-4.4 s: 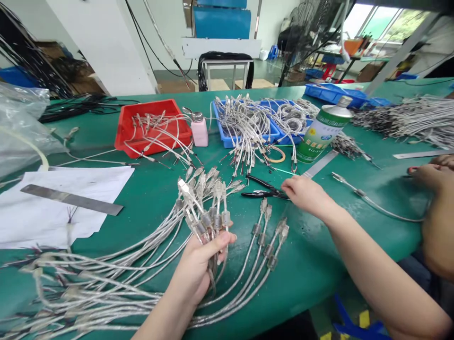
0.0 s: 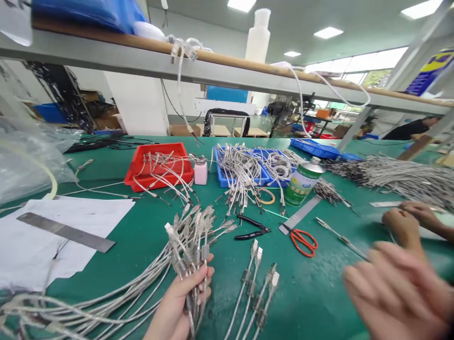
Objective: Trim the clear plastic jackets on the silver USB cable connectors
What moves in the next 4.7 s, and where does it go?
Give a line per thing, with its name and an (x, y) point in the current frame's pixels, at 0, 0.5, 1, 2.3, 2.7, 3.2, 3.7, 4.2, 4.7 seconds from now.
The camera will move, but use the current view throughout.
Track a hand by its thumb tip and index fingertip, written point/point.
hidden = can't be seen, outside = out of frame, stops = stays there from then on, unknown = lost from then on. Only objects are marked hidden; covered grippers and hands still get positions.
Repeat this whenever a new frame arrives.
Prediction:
bunch of silver USB cables: (190, 264) (191, 263) (195, 265) (199, 268) (199, 268) (200, 267) stops
metal craft knife: hidden (378, 275) (340, 257) (234, 276) (232, 279) (230, 277) stops
left hand: (209, 270)/(209, 256) (209, 269)/(208, 254) (213, 271)/(213, 259) (219, 278)/(215, 279) (220, 279)/(209, 290) (221, 278)/(219, 275) (220, 274)/(222, 280) (215, 271)/(221, 261) (217, 271)/(222, 287)
right hand: (391, 249)/(386, 267) (312, 255)/(297, 247) (292, 247)/(300, 272) (238, 280)/(226, 269) (236, 282)/(226, 267) (234, 281)/(226, 267) (235, 278)/(230, 267) (233, 281)/(227, 273) (234, 279)/(229, 271)

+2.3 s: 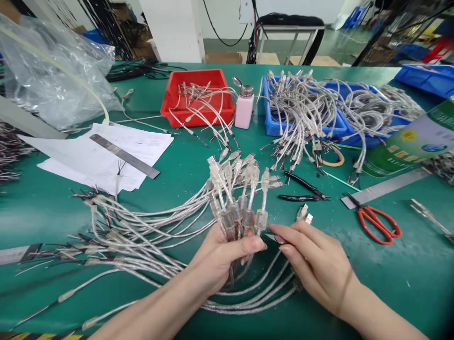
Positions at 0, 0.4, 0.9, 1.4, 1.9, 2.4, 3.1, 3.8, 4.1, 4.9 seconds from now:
bunch of silver USB cables: (239, 220) (238, 220) (240, 218) (241, 216) (241, 215) (240, 216) (241, 220) (243, 222) (252, 232) (245, 226)
metal craft knife: (280, 240) (276, 241) (274, 238) (276, 234) (274, 236) (274, 235) (275, 238) (285, 237) (294, 233) (286, 229)
left hand: (265, 239)/(256, 236) (266, 241)/(250, 245) (266, 239)/(262, 233) (265, 234)/(266, 241) (259, 230)/(266, 220) (262, 231)/(267, 249) (262, 232)/(265, 252) (264, 235)/(267, 253) (278, 250)/(280, 253) (269, 238)/(267, 238)
right hand: (285, 245)/(271, 229) (280, 245)/(270, 227) (278, 243)/(270, 227) (281, 241)/(275, 228) (277, 242)/(269, 232) (278, 241)/(273, 232) (278, 243)/(271, 233) (288, 244)/(278, 230) (282, 239)/(277, 231) (290, 235)/(272, 216)

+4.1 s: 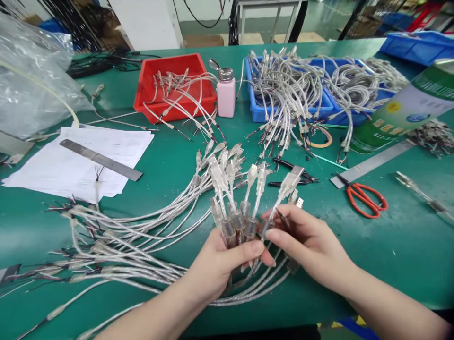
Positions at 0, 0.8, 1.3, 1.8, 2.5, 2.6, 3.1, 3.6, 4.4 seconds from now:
bunch of silver USB cables: (240, 226) (233, 221) (234, 223) (237, 223) (242, 221) (237, 222) (243, 229) (245, 230) (226, 214)
metal craft knife: (282, 222) (274, 218) (261, 227) (267, 225) (348, 179) (302, 188) (302, 191) (303, 197) (268, 231)
left hand: (266, 241)/(270, 243) (258, 230)/(256, 229) (261, 236)/(260, 235) (263, 237)/(262, 235) (263, 234)/(266, 221) (267, 239)/(262, 220) (277, 261)/(272, 235) (278, 257)/(272, 242) (252, 231)/(250, 218)
right hand: (271, 229)/(266, 221) (278, 224)/(261, 206) (265, 234)/(256, 228) (264, 234)/(258, 228) (326, 188)/(312, 194) (303, 199)/(289, 207) (288, 201)/(285, 216) (281, 207)/(288, 219) (273, 237)/(265, 217)

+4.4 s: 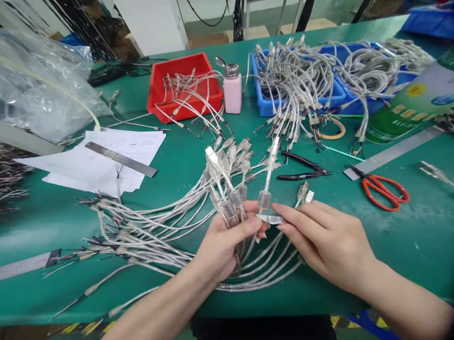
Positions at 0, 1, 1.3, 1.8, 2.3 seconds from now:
metal craft knife: (277, 220) (275, 213) (275, 217) (274, 211) (273, 212)
right hand: (282, 226)/(274, 207) (279, 218)/(281, 212) (279, 223)/(275, 209) (278, 216)/(278, 209) (277, 219)/(275, 213)

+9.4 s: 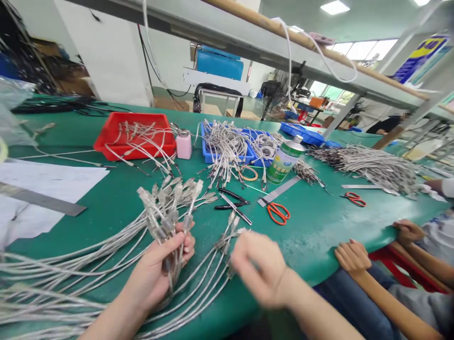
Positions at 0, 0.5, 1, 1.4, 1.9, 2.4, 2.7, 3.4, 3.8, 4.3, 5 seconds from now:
bunch of silver USB cables: (169, 229) (167, 229) (170, 230) (167, 231) (169, 235) (172, 235) (179, 235) (184, 235) (180, 238) (181, 236) (181, 232)
metal craft knife: (236, 209) (234, 207) (254, 190) (256, 198) (259, 209) stops
black flush cutters: (234, 200) (234, 200) (234, 200) (227, 196) (204, 233) (202, 239) (208, 226) (224, 218) (205, 246) (210, 225) (208, 230)
left hand: (186, 235)/(186, 226) (186, 235)/(183, 224) (189, 236)/(189, 226) (188, 237)/(186, 229) (194, 240)/(193, 231) (199, 241)/(198, 236) (201, 242)/(200, 236) (204, 242)/(203, 237) (203, 242)/(201, 238) (205, 242)/(203, 238) (202, 240)/(201, 239)
right hand: (248, 238)/(245, 230) (235, 206)/(240, 209) (235, 201)/(233, 204) (223, 199)/(222, 198) (200, 230)/(195, 220) (200, 236)/(194, 229) (206, 226)/(201, 234) (209, 218)/(210, 222) (203, 238)/(194, 226) (210, 223)/(210, 237) (206, 228)/(198, 223)

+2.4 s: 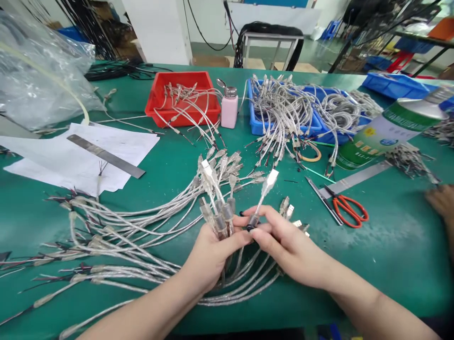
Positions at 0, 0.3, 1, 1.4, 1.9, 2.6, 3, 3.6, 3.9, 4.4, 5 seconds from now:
bunch of silver USB cables: (222, 218) (230, 220) (236, 222) (230, 222) (233, 221) (232, 217) (236, 220) (240, 220) (240, 217) (236, 220) (241, 222)
black flush cutters: (250, 223) (257, 210) (277, 205) (253, 232) (260, 210) (258, 215) (259, 210) (267, 202) (275, 208) (262, 209) (275, 205)
left hand: (255, 234)/(251, 224) (256, 236)/(254, 226) (261, 237)/(258, 229) (259, 235)/(254, 228) (263, 237)/(257, 229) (259, 234)/(255, 229) (263, 243)/(254, 240) (265, 241)/(260, 244) (263, 239)/(257, 233) (260, 237)/(257, 234) (266, 248)/(262, 238)
right hand: (257, 229)/(246, 216) (264, 218)/(255, 224) (269, 209)/(267, 211) (262, 233)/(247, 213) (271, 216)/(267, 231) (267, 222)/(252, 210) (265, 225)/(263, 234) (278, 212)/(271, 227) (273, 208)/(269, 216) (269, 219)/(264, 230) (271, 208)/(273, 218)

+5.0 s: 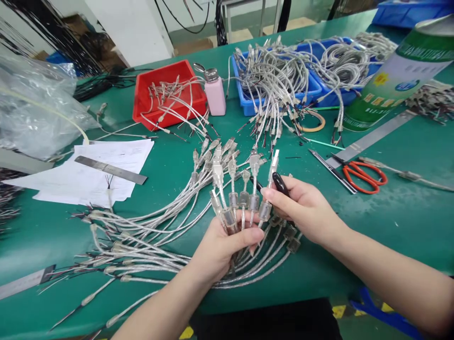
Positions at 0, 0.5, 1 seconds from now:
left hand: (266, 231)/(262, 222) (260, 231)/(254, 223) (261, 236)/(253, 221)
right hand: (265, 191)/(271, 200) (269, 191)/(263, 198) (269, 190)/(260, 192)

